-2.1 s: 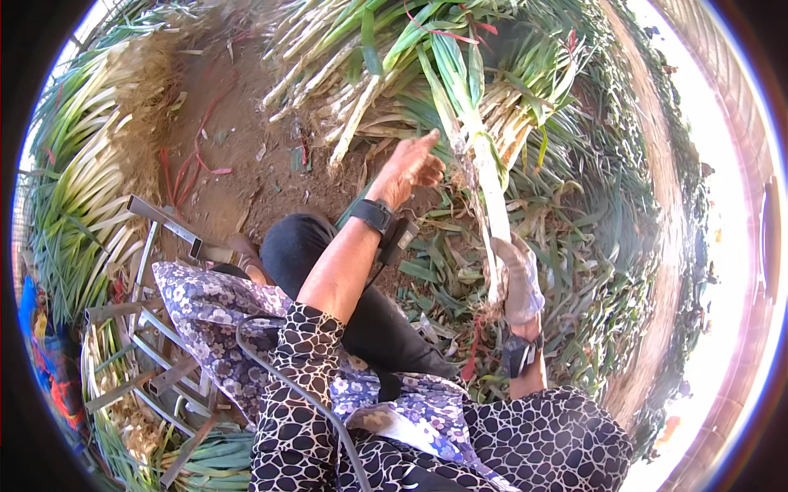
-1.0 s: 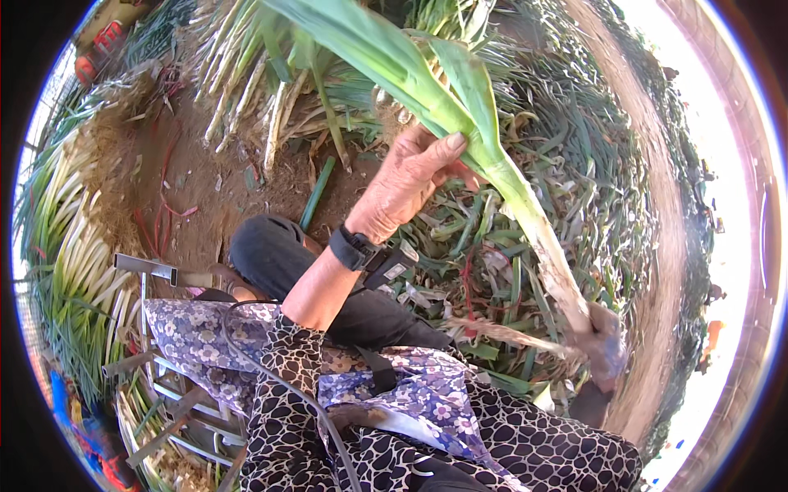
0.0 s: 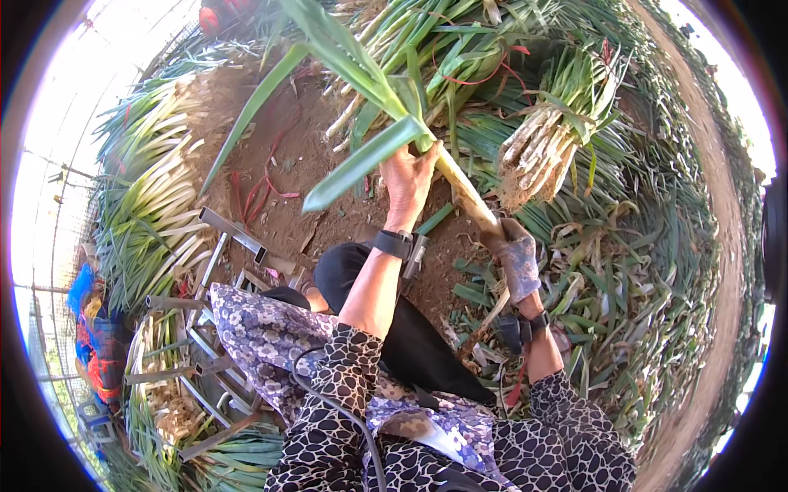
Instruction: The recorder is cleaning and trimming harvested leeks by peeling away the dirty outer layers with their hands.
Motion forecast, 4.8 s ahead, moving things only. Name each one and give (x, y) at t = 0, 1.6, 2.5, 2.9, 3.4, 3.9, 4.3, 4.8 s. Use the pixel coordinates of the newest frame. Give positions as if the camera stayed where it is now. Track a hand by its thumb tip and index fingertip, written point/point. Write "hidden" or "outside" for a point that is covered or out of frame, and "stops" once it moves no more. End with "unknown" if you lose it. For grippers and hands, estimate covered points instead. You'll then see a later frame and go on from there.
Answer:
large leek with green leaves: (426, 141) (463, 112) (441, 127) (420, 168) (415, 181) (421, 188) (445, 195) (411, 190)
left hand: (436, 146)/(420, 127) (499, 213)/(494, 214) (427, 148)/(432, 160) (372, 127)/(413, 124) (363, 134)/(417, 130) (356, 142)/(428, 138) (387, 143)/(458, 149) (332, 141)/(397, 126)
right hand: (486, 234)/(491, 224) (483, 148)/(475, 150) (489, 214)/(487, 209) (498, 260)/(506, 233) (437, 187)/(434, 178) (476, 211)/(467, 199) (459, 199)/(453, 203) (526, 330)/(527, 322)

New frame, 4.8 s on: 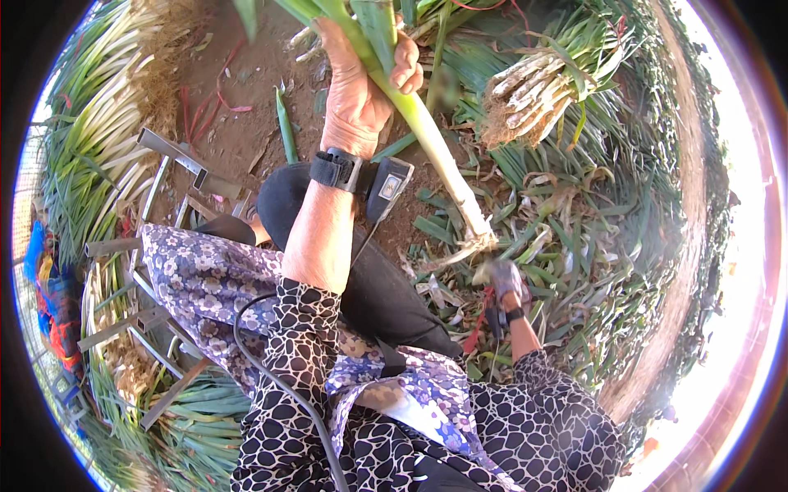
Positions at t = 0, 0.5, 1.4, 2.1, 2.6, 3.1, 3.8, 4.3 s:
large leek with green leaves: (406, 105) (406, 78) (398, 80) (404, 42) (414, 57) (401, 78) (428, 108) (394, 82)
left hand: (308, 29)/(402, 23) (329, 27)/(395, 15) (313, 25)/(414, 27) (440, 59)/(414, 36) (469, 118)/(460, 114) (374, 15)/(403, 32) (415, 37)/(445, 78) (323, 21)/(396, 53)
right hand: (490, 275)/(492, 267) (511, 172)/(539, 143) (434, 191)/(435, 167) (455, 170)/(473, 154) (443, 152)/(457, 137) (446, 174)/(483, 137) (452, 197)/(454, 194) (450, 179)/(465, 146)

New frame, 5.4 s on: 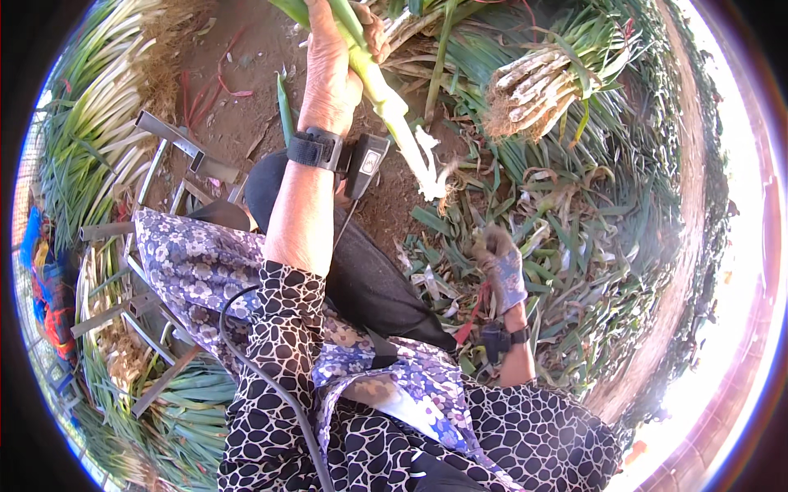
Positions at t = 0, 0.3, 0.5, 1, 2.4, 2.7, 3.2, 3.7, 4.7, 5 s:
large leek with green leaves: (373, 84) (386, 75) (387, 81) (356, 67) (346, 61) (358, 57) (361, 63) (354, 74) (354, 84) (349, 84)
left hand: outside/(367, 21) (350, 5)/(387, 34) (360, 9)/(390, 41) (276, 3)/(357, 29) (308, 21)/(354, 9) (339, 18)/(378, 20) (291, 14)/(373, 19) (268, 11)/(367, 25) (265, 5)/(331, 39) outside/(340, 16)
right hand: (476, 247)/(481, 234) (418, 138)/(434, 109) (412, 133)/(415, 129) (508, 282)/(514, 271) (391, 94)/(382, 91) (406, 82)/(402, 81) (447, 117)/(443, 102) (432, 187)/(428, 179) (425, 164)/(419, 153) (463, 231)/(466, 215)

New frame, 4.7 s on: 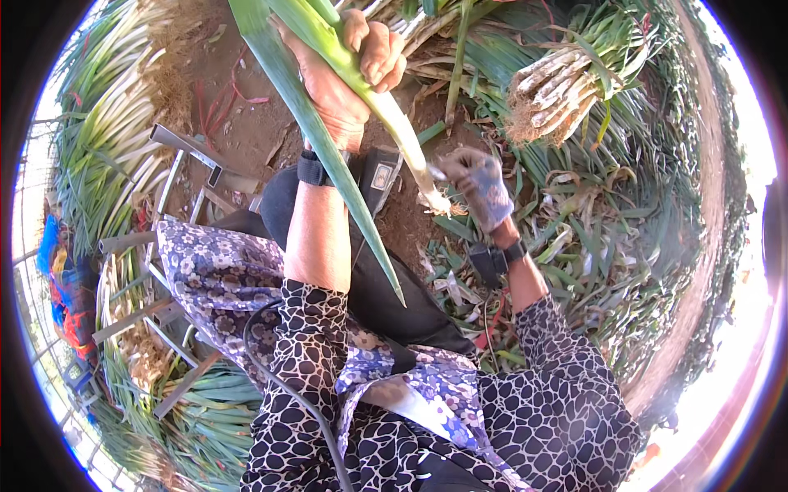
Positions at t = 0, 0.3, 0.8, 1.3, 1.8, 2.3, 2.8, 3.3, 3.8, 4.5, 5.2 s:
large leek with green leaves: (376, 98) (371, 99) (365, 106) (358, 102) (351, 81) (343, 76) (345, 91) (343, 88) (342, 86) (342, 93) (335, 105)
left hand: (276, 17)/(349, 51) (294, 10)/(357, 27) (324, 20)/(353, 32) (278, 23)/(324, 19) (237, 47)/(327, 32) (240, 47)/(325, 31) (231, 40)/(307, 33) (224, 51)/(315, 30) (224, 42)/(317, 24) (233, 20)/(306, 16) (223, 39)/(284, 43)
right hand: (450, 172)/(443, 160) (487, 236)/(491, 219) (424, 159)/(419, 146) (501, 258)/(507, 240) (408, 164)/(440, 99) (397, 153)/(408, 103) (494, 249)/(492, 223) (475, 204)/(488, 166) (401, 166)/(408, 112) (485, 286)/(487, 261) (457, 229)/(458, 226)

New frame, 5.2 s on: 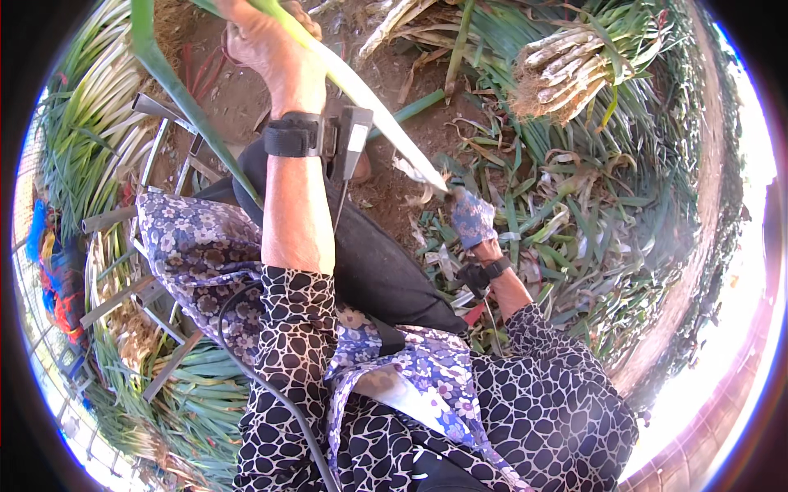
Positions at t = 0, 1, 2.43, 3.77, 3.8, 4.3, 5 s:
large leek with green leaves: (330, 64) (324, 62) (250, 105) (163, 270) (162, 272) (174, 269) (190, 256)
left hand: outside (183, 42)/(235, 24) (125, 106)/(168, 84) (110, 301)/(129, 258) (111, 302)/(130, 258) (113, 295)/(121, 254) (112, 301)/(124, 262)
right hand: (452, 202)/(454, 199) (502, 174)/(469, 167) (472, 193)/(472, 174) (318, 247)/(271, 220) (317, 250)/(271, 226) (336, 243)/(295, 197) (463, 214)/(475, 143)

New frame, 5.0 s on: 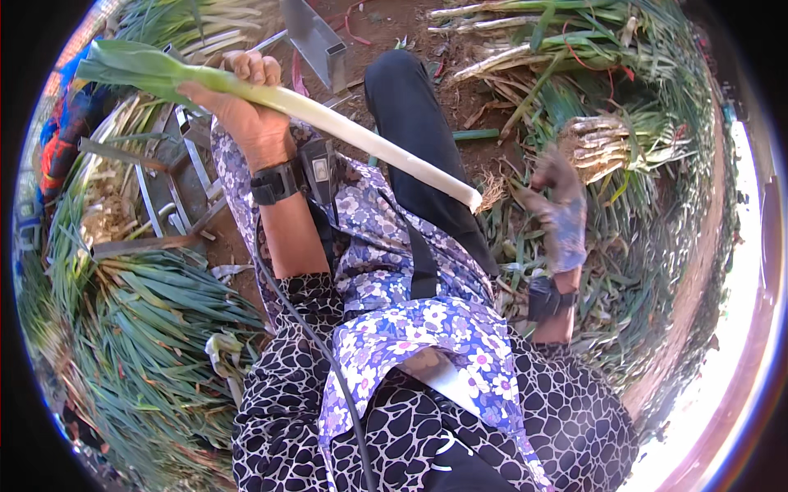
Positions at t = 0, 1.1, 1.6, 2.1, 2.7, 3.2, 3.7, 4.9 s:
large leek with green leaves: (293, 105) (285, 99) (286, 100) (289, 103) (297, 107) (301, 108) (309, 104) (305, 102)
left hand: (175, 87)/(229, 60) (173, 87)/(224, 47) (171, 88)/(223, 45) (169, 90)/(221, 48) (175, 83)/(231, 51) (180, 81)/(230, 63) (194, 70)/(231, 64) (215, 65)/(238, 73)
right hand: (520, 199)/(548, 147) (416, 187)/(413, 136) (421, 184)/(423, 129) (450, 184)/(453, 134) (548, 210)/(569, 187) (489, 201)/(487, 192) (458, 195)/(478, 137) (454, 187)/(457, 143)

